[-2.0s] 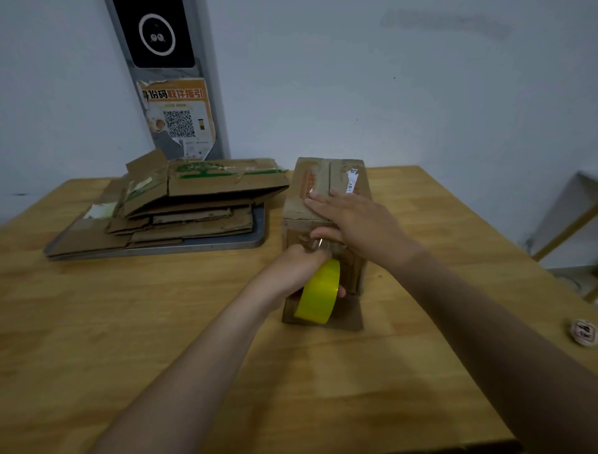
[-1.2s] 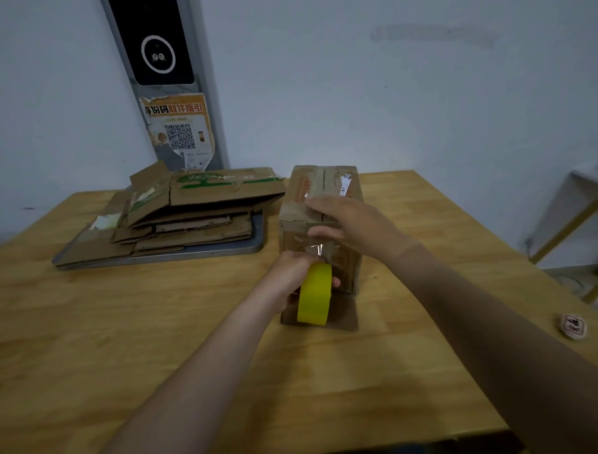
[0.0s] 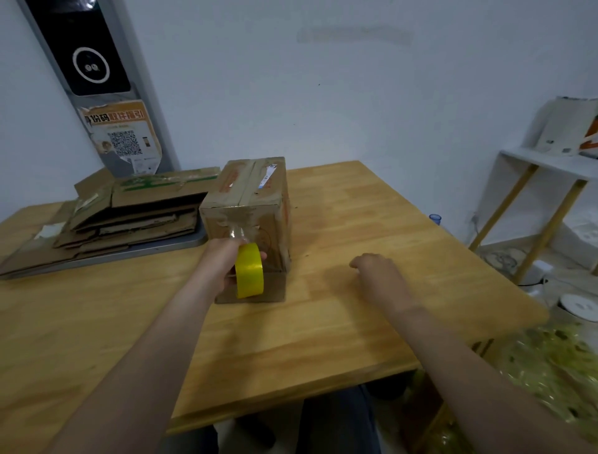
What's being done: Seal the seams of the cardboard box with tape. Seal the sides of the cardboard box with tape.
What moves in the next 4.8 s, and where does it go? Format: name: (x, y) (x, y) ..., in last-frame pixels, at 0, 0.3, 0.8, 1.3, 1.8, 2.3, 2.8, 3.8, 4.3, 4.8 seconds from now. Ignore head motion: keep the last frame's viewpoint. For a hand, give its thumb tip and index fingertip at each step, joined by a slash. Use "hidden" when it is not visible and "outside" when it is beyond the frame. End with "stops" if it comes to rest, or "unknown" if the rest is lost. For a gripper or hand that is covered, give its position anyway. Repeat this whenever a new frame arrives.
yellow tape roll: (249, 271) (244, 271) (239, 271) (238, 274) (235, 274) (229, 283) (198, 263) (156, 237) (199, 225) (217, 231)
small white oval cutter: (376, 266) (333, 261) (274, 222) (233, 228) (254, 227) (309, 269) stops
left hand: (246, 239)/(251, 243) (245, 237)/(248, 241) (242, 235)/(250, 240) (235, 240)/(248, 245) (237, 241)/(247, 245) (236, 251)/(240, 255) (196, 229)/(201, 230) (166, 214)/(159, 199) (196, 185)/(204, 182) (193, 190)/(196, 171)
right hand: (366, 273)/(353, 265) (335, 262)/(336, 274) (268, 221)/(267, 227) (229, 232)/(246, 235) (247, 232)/(266, 234) (307, 278)/(305, 259) (224, 208)/(237, 194) (178, 214)/(189, 209) (199, 218)/(187, 210) (205, 228)/(209, 229)

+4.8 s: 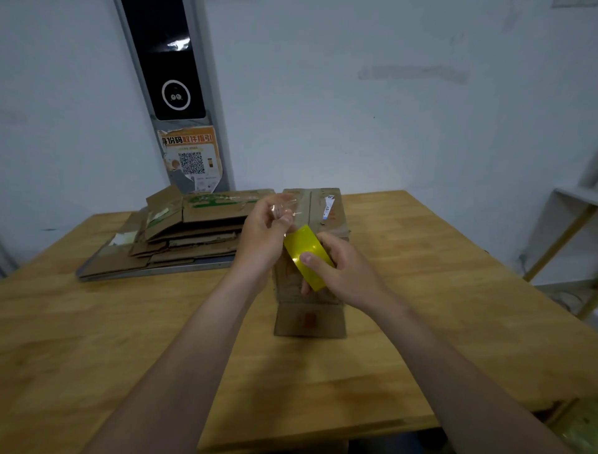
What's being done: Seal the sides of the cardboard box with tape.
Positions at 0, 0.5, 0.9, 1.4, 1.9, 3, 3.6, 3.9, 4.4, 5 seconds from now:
yellow tape roll: (310, 256) (322, 262) (331, 260) (344, 262) (367, 243) (366, 236) (357, 236) stops
left hand: (287, 216)/(294, 198) (286, 228)/(287, 223) (281, 222)/(286, 224) (289, 220)/(293, 220) (266, 214)/(269, 214) (255, 226)/(257, 224) (263, 225)/(271, 222) (265, 235)/(267, 224) (321, 220)/(267, 199) (272, 215)/(265, 211)
right hand: (301, 253)/(302, 254) (313, 259)/(324, 263) (320, 257)/(326, 259) (332, 257)/(342, 262) (351, 231)/(380, 247) (360, 212)/(376, 234) (351, 212)/(362, 232) stops

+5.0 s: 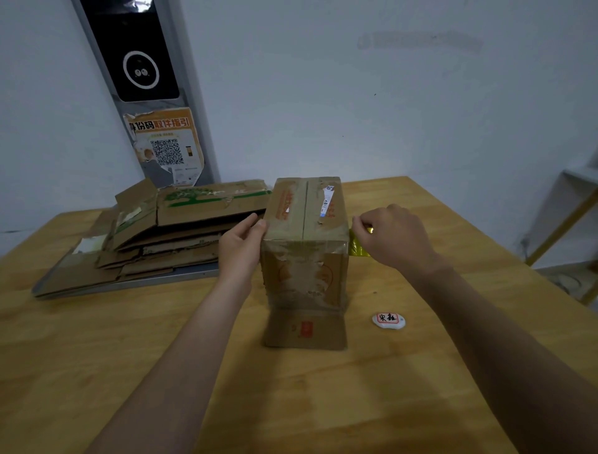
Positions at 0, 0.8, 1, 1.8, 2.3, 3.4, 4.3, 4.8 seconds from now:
brown cardboard box: (306, 250) (302, 251) (303, 252) (299, 252) (298, 251) (300, 248) (275, 249) (276, 249)
yellow tape roll: (364, 242) (362, 245) (363, 245) (371, 240) (375, 241) (367, 241) (318, 268) (316, 264)
left hand: (262, 220)/(253, 213) (343, 248)/(323, 212) (361, 245)/(344, 208) (345, 234)/(346, 212) (344, 233)/(345, 214) (270, 253)/(276, 225) (270, 242)/(287, 228) (274, 240)/(286, 228)
right hand: (358, 214)/(373, 238) (352, 216)/(368, 236) (354, 214)/(367, 232) (357, 225)/(370, 237) (359, 220)/(373, 236) (356, 223)/(371, 238) (310, 261)/(322, 268) (296, 253)/(313, 259)

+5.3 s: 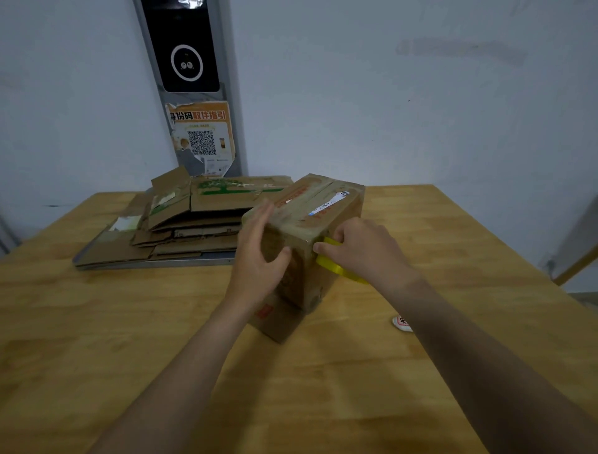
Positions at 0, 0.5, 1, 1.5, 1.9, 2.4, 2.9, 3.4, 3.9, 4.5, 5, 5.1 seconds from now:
brown cardboard box: (301, 243) (302, 243) (310, 232) (311, 237) (322, 249) (316, 247) (316, 245) (317, 243) stops
yellow tape roll: (342, 261) (331, 286) (333, 283) (332, 265) (344, 281) (340, 275) (313, 260) (293, 279) stops
small white oval cutter: (403, 324) (403, 324) (403, 324) (403, 324) (403, 324) (403, 324) (403, 324) (403, 324) (403, 324) (394, 302) (395, 225) (390, 224)
left hand: (286, 249)/(273, 208) (253, 272)/(213, 269) (258, 272)/(258, 265) (304, 137)/(299, 163) (327, 184)/(334, 184) (369, 252)/(339, 228) (352, 222)/(332, 227) (322, 242)/(327, 255) (328, 229)/(328, 252) (333, 232)/(329, 254) stops
right hand: (315, 245)/(349, 252) (311, 248)/(295, 221) (318, 239)/(307, 199) (347, 204)/(357, 171) (352, 223)/(344, 193) (349, 222)/(346, 201) (345, 209)/(346, 202) (343, 219)/(349, 200) (404, 257)/(392, 256) (400, 307)/(407, 321) (399, 222)/(385, 220) (390, 219)/(379, 217)

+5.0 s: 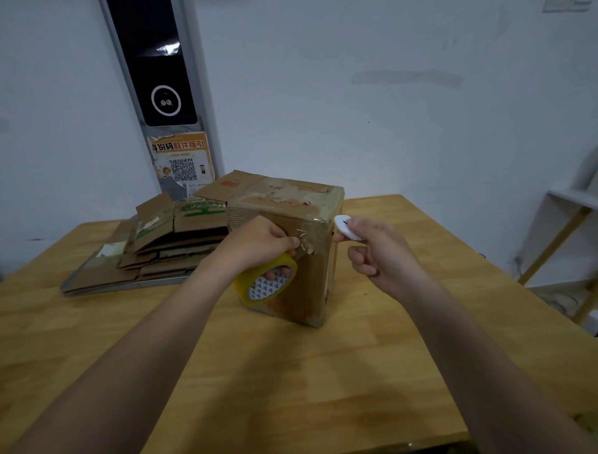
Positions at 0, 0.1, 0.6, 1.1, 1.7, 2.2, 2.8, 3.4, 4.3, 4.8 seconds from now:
brown cardboard box: (286, 247) (286, 247) (286, 247) (286, 247) (286, 247) (286, 247) (284, 246) (288, 248) (289, 227) (305, 268)
yellow tape roll: (265, 279) (265, 278) (263, 279) (261, 277) (260, 284) (257, 285) (246, 267) (258, 273) (254, 260) (229, 228)
small white oval cutter: (347, 227) (341, 225) (305, 238) (302, 240) (357, 294) (356, 314) stops
left hand: (299, 235)/(295, 254) (298, 234)/(294, 254) (293, 235)/(285, 260) (286, 234)/(287, 255) (287, 245)/(283, 265) (279, 237)/(282, 257) (260, 230)/(262, 235) (274, 246)/(259, 236) (270, 259)/(249, 237) (269, 218)/(233, 195)
right hand: (349, 223)/(339, 223) (340, 222)/(332, 221) (291, 237)/(305, 233) (288, 237)/(304, 235) (353, 295)/(348, 298) (347, 209)/(341, 198) (293, 234)/(306, 203) (343, 215)/(345, 196) (321, 253)/(330, 244) (328, 220)/(330, 207)

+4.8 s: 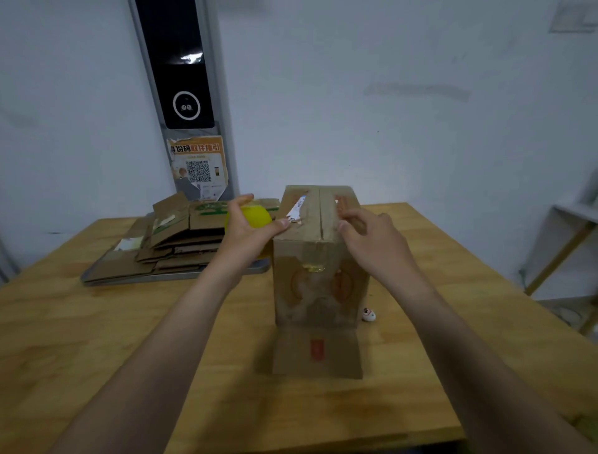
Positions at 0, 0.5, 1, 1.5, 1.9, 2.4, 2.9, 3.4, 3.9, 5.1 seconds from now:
brown cardboard box: (319, 263) (315, 259) (308, 273) stops
yellow tape roll: (249, 225) (252, 242) (252, 257) (247, 250) (278, 242) (326, 252) (341, 271) (352, 274) (382, 259) (359, 251)
left hand: (285, 216)/(253, 194) (290, 244)/(262, 219) (280, 235)/(261, 227) (260, 219)/(252, 217) (283, 208)/(296, 205) (319, 199)/(334, 193) (309, 224)/(305, 212) (275, 228)/(280, 228) (258, 244)/(259, 243) (251, 237)/(247, 226)
right hand: (341, 220)/(342, 208) (328, 246)/(332, 226) (317, 244)/(319, 233) (298, 281)/(298, 242) (285, 254)/(286, 248) (325, 234)/(315, 250) (324, 246)/(333, 267) (346, 276)/(356, 279) (373, 233)/(405, 256) (355, 231)/(373, 251)

